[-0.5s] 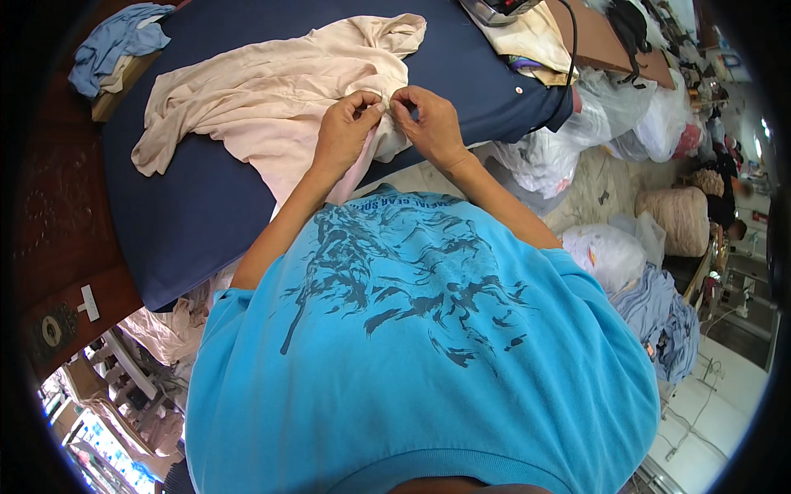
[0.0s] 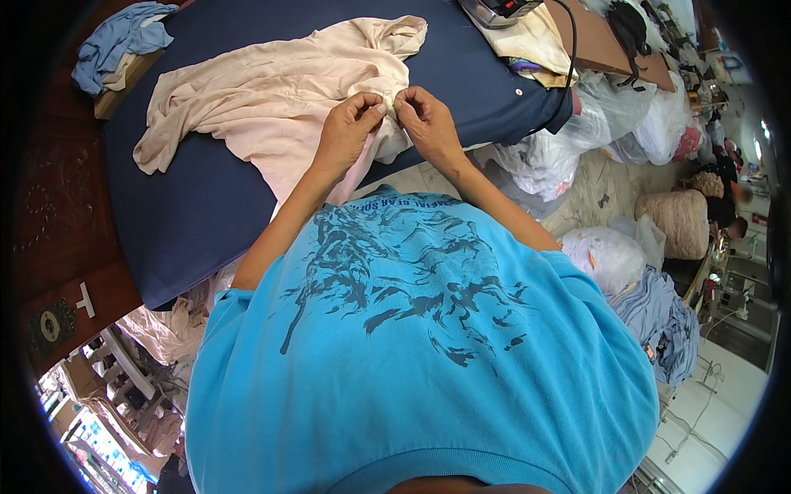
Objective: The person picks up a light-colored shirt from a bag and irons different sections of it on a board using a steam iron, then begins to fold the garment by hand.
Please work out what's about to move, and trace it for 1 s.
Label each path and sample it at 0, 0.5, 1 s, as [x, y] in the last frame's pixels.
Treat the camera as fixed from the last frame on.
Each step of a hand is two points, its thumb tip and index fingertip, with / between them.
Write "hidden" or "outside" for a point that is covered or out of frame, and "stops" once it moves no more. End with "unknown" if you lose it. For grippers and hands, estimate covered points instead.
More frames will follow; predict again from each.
pale peach shirt: [288, 103] [288, 102] [290, 86]
left hand: [382, 104]/[388, 107] [376, 96]/[379, 100] [350, 111]/[351, 105]
right hand: [397, 102]/[393, 106] [398, 104]/[401, 99] [367, 121]/[366, 109]

